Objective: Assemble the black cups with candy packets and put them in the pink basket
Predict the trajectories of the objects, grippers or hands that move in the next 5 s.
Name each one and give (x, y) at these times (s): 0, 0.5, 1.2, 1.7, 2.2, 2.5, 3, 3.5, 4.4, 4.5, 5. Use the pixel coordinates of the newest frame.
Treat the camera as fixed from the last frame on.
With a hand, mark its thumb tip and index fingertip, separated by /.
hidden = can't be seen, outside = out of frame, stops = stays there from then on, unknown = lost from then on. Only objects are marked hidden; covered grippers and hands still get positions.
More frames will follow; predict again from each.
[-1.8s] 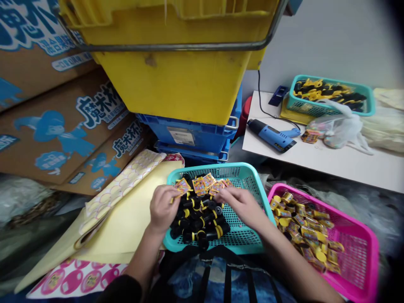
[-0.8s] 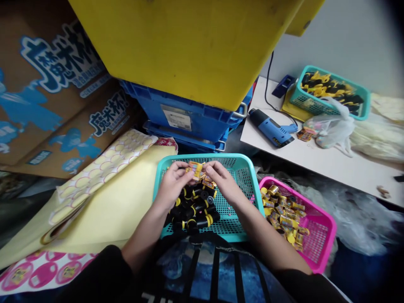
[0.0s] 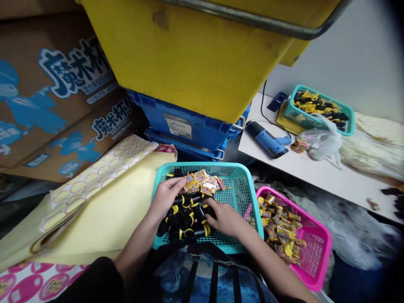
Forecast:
yellow printed candy packet: (189, 181) (200, 189) (200, 188) (196, 191) (199, 188) (198, 190) (193, 184) (199, 192) (207, 197) (226, 198) hidden
black cup with yellow lid: (209, 210) (219, 185) (213, 187) (207, 193) (207, 189) (206, 192) (199, 184) (204, 193) (209, 198) (227, 199) hidden
left hand: (187, 179)/(188, 179) (198, 190)/(200, 187) (198, 184)/(203, 180) (208, 196)/(206, 186) (209, 195)/(207, 184) (206, 194)/(204, 183) (203, 186)/(200, 177) (211, 199)/(209, 187) (217, 199)/(212, 186) (213, 196)/(212, 182) (194, 179)/(193, 175)
right hand: (209, 217)/(204, 205) (225, 186)/(225, 175) (213, 188)/(214, 183) (217, 190)/(203, 181) (214, 199)/(212, 184) (223, 191)/(209, 180) (225, 181)/(219, 177) (215, 193)/(207, 184) (213, 207)/(212, 186) (236, 209)/(237, 192) (223, 188)/(222, 181)

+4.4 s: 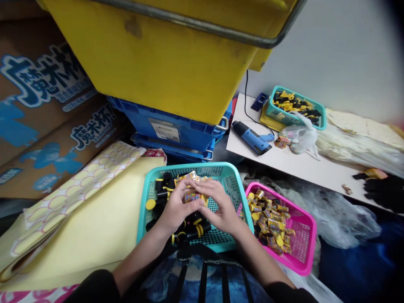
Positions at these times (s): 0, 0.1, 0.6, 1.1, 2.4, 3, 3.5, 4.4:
yellow printed candy packet: (193, 198) (212, 197) hidden hidden hidden hidden hidden hidden
black cup with yellow lid: (196, 199) (213, 197) hidden hidden hidden hidden hidden hidden
yellow printed candy packet: hidden hidden (180, 185) (187, 184) (184, 188) (189, 188) stops
black cup with yellow lid: hidden hidden hidden hidden (201, 182) (200, 186) (197, 189) (194, 189)
left hand: (203, 199)/(199, 186) (199, 196)/(198, 182) (183, 181)/(182, 177) (185, 181)/(183, 177) (180, 183)/(183, 180) (188, 185)/(188, 181) (197, 193)/(193, 183) (196, 194)/(191, 182)
right hand: (200, 207)/(197, 186) (223, 206)/(222, 190) (211, 187)/(210, 181) (193, 182)/(190, 180) (205, 185)/(203, 176) (200, 191)/(196, 179) (208, 183)/(197, 175) (208, 185)/(202, 176)

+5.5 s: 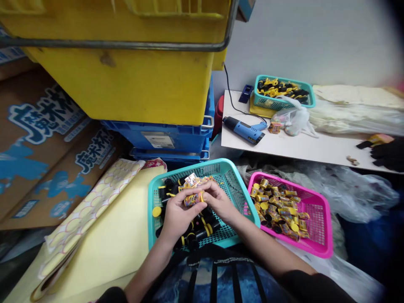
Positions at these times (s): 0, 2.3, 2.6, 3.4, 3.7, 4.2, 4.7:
large teal plastic basket: (202, 208) hidden (214, 196) (219, 183) (197, 198) (215, 197) (213, 196)
yellow printed candy packet: hidden (249, 174) (266, 175) (290, 167) hidden hidden hidden
yellow printed candy packet: hidden hidden hidden (258, 162) (258, 162) (219, 183) (229, 184)
right hand: (201, 195)/(199, 192) (257, 181)/(247, 172) (276, 176)/(266, 171) (292, 175)/(286, 167) (243, 187)/(238, 180) (221, 191)/(219, 193) (235, 194)/(230, 191)

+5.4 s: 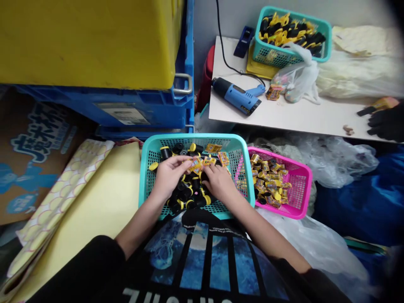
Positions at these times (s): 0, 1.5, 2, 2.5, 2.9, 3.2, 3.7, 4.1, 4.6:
yellow printed candy packet: (195, 165) (206, 177) (205, 177) (214, 193) hidden hidden hidden hidden hidden
black cup with yellow lid: (205, 176) (210, 178) (208, 177) (217, 194) hidden hidden hidden hidden hidden
yellow printed candy packet: hidden hidden hidden hidden (203, 167) (203, 167) (206, 161) (186, 156) (164, 156)
left hand: (194, 161)/(193, 159) (215, 182)/(211, 174) (218, 183)/(213, 171) (227, 204)/(228, 190) (198, 167)/(200, 158) (198, 169)/(201, 166) (207, 164)/(204, 153) (182, 155)/(177, 146) (159, 151)/(163, 150)
right hand: (205, 180)/(203, 171) (220, 172)/(206, 172) (218, 173)/(207, 171) (228, 193)/(211, 178) (262, 166)/(268, 158) (209, 164)/(211, 161) (207, 165)/(207, 167) (193, 148)/(191, 159) (188, 160)/(187, 149)

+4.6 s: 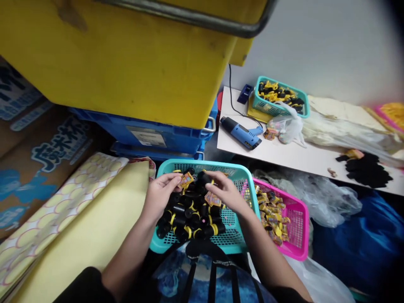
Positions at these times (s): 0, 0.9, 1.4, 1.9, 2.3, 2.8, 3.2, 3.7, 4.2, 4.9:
yellow printed candy packet: (184, 181) (196, 189) (202, 194) (209, 202) (212, 203) (221, 205) hidden hidden hidden hidden
black cup with yellow lid: (205, 178) (213, 191) (208, 194) (213, 203) (217, 204) (226, 207) hidden hidden hidden hidden
yellow printed candy packet: hidden hidden hidden hidden hidden hidden (215, 196) (213, 195) (222, 194) (200, 188)
left hand: (182, 176)/(182, 175) (195, 181)/(196, 180) (213, 200)/(208, 187) (220, 211)/(217, 197) (223, 213)/(222, 199) (226, 214)/(231, 200) (193, 194)/(193, 188) (195, 196)/(197, 192) (223, 195)/(220, 195) (204, 190)/(198, 178)
right hand: (205, 186)/(203, 175) (217, 193)/(210, 182) (217, 199)/(214, 186) (226, 202)/(212, 196) (234, 200)/(217, 189) (234, 209)/(226, 195) (261, 199)/(263, 191) (218, 193)/(218, 192) (222, 196)/(220, 200) (204, 174)/(210, 172)

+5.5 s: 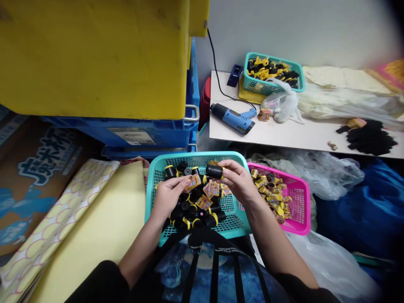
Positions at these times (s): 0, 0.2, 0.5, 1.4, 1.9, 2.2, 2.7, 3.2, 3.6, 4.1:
yellow printed candy packet: (193, 181) (194, 181) (197, 182) (198, 192) (259, 182) hidden hidden hidden hidden hidden
black cup with yellow lid: (215, 172) (211, 177) (209, 181) (202, 191) (260, 182) hidden hidden hidden hidden hidden
yellow printed candy packet: hidden hidden hidden hidden hidden hidden (218, 175) (204, 179) (193, 179) (194, 181)
left hand: (189, 179)/(190, 176) (192, 178)/(193, 175) (194, 179)/(196, 175) (209, 196)/(206, 185) (220, 201)/(221, 183) (211, 199)/(215, 189) (207, 183)/(208, 181) (205, 179)/(199, 171) (191, 176)/(186, 170) (194, 178)/(186, 174)
right hand: (219, 170)/(216, 167) (219, 176)/(217, 168) (216, 181)/(217, 171) (211, 188)/(204, 184) (261, 186)/(259, 182) (232, 173)/(230, 174) (220, 179)/(216, 179) (207, 178)/(211, 186) (221, 167)/(223, 172) (213, 171)/(212, 173)

